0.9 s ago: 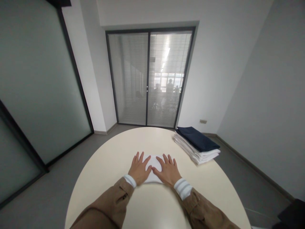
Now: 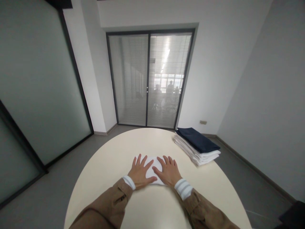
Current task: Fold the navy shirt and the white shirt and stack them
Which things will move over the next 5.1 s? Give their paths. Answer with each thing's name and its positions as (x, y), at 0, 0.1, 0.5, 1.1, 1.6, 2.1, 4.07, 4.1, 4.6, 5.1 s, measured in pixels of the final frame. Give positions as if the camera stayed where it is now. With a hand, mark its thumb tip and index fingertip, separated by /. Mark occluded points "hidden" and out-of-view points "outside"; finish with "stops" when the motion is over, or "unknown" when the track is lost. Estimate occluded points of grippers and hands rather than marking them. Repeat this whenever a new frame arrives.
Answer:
folded white shirt: (153, 170) (153, 170) (153, 170) (153, 170) (153, 170) (153, 170) (152, 166) (152, 166) (156, 160) (157, 159)
left hand: (157, 179)/(153, 160) (158, 180)/(153, 160) (158, 181)/(153, 160) (150, 166)/(146, 156) (143, 162)/(138, 153) (145, 164)/(142, 154) (135, 149)/(136, 149) (135, 150)/(136, 149) (145, 158)/(141, 154) (139, 151)/(140, 154)
right hand: (154, 167)/(158, 157) (154, 167)/(158, 157) (153, 169)/(155, 159) (155, 165)/(159, 157) (157, 165)/(160, 157) (153, 170)/(155, 159) (167, 169)/(162, 159) (167, 169)/(162, 159) (168, 162)/(165, 156) (168, 159)/(166, 155)

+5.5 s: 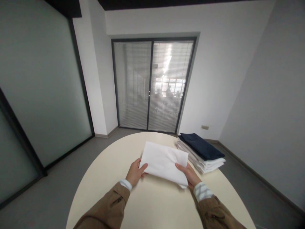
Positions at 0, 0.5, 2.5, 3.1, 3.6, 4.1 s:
folded white shirt: (164, 163) (180, 143) (201, 145) stops
left hand: (150, 164)/(147, 162) (149, 169)/(149, 164) (147, 173)/(150, 168) (153, 174)/(153, 167) (155, 180)/(154, 168) (155, 181)/(154, 168)
right hand: (176, 164)/(173, 159) (189, 147)/(189, 142) (185, 140)/(188, 139) (170, 164)/(169, 157) (166, 185)/(166, 171) unknown

